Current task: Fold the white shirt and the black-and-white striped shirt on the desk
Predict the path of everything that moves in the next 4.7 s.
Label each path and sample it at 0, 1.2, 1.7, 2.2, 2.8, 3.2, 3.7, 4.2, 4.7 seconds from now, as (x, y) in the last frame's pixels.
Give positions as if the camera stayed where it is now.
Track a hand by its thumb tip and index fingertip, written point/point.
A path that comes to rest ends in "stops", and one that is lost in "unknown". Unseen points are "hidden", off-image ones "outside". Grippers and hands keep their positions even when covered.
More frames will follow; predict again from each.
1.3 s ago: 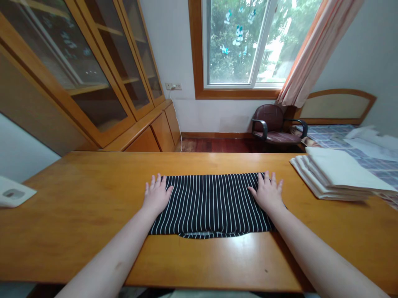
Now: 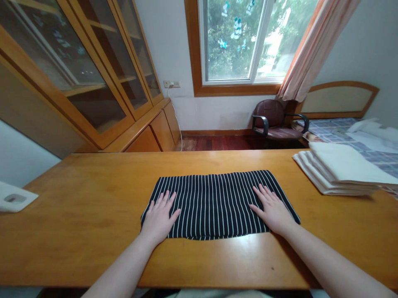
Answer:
black-and-white striped shirt: (216, 204) (216, 195) (215, 196) (228, 197) (240, 186) (238, 186) (237, 191) stops
left hand: (179, 209)/(175, 192) (172, 181)/(173, 176) (168, 196)/(174, 185) (182, 202)/(193, 187) (211, 205)/(215, 208) (212, 190)/(213, 197) (212, 196)/(214, 199) (219, 193)/(215, 178) (222, 207)/(213, 179)
right hand: (250, 205)/(254, 187) (179, 247)/(180, 222) (185, 236)/(185, 233) (228, 231)/(222, 231) (255, 189)/(252, 189) (244, 190)/(246, 190) (253, 184)/(256, 191) stops

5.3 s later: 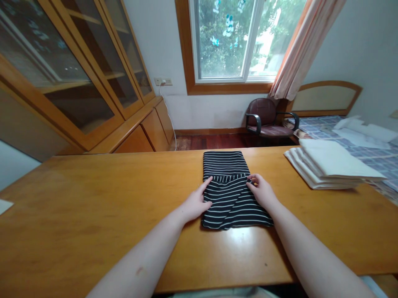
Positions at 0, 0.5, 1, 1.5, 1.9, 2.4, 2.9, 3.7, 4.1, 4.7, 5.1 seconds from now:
left hand: (214, 204)/(210, 178) (209, 189)/(205, 176) (207, 193)/(210, 184) (211, 200)/(211, 179) (206, 197)/(209, 182) (208, 201)/(205, 189) (206, 214)/(209, 190) (215, 201)/(218, 186) (215, 200)/(218, 185) (211, 194)/(216, 184) (197, 189)/(196, 176)
right hand: (247, 183)/(247, 180) (244, 186)/(245, 185) (245, 199)/(246, 179) (250, 197)/(247, 176) (250, 193)/(247, 191) (252, 193)/(247, 191) (252, 194)/(247, 192) (253, 196)/(249, 194) (240, 198)/(236, 184) (236, 215)/(236, 182) (237, 211)/(237, 182)

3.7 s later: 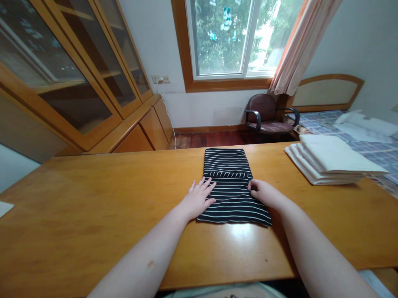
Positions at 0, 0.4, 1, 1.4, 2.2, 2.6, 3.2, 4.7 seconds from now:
black-and-white striped shirt: (229, 187) (229, 186) (229, 186) (229, 186) (227, 188) (211, 186) (217, 182) (216, 189)
left hand: (215, 199)/(217, 184) (215, 198)/(217, 183) (211, 192)/(216, 182) (196, 187)/(196, 174) (203, 193)/(213, 190) (191, 175)/(194, 174) (194, 177)/(197, 179) (216, 197)/(211, 176)
right hand: (253, 193)/(249, 191) (239, 196)/(235, 181) (236, 212)/(236, 179) (237, 208)/(236, 180) (242, 189)/(236, 182) (241, 221)/(230, 181) (238, 186)/(231, 181) (225, 196)/(224, 178)

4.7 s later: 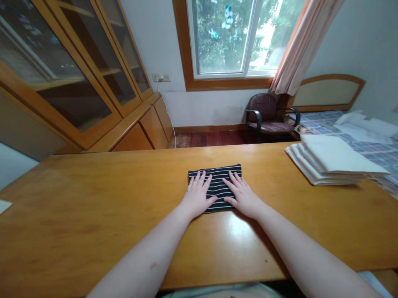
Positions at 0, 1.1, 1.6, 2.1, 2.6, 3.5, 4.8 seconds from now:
black-and-white striped shirt: (217, 188) (217, 188) (217, 188) (217, 188) (220, 184) (219, 186) (224, 192)
left hand: (216, 197)/(211, 176) (215, 196)/(207, 176) (196, 180)/(192, 170) (213, 215)/(214, 184) (203, 199)/(205, 179) (215, 198)/(216, 184) (205, 187)/(198, 173)
right hand: (225, 196)/(224, 178) (216, 186)/(217, 172) (219, 182)/(225, 168) (219, 183)/(225, 168) (224, 180)/(231, 166) (223, 185)/(225, 172) (231, 180)/(228, 171)

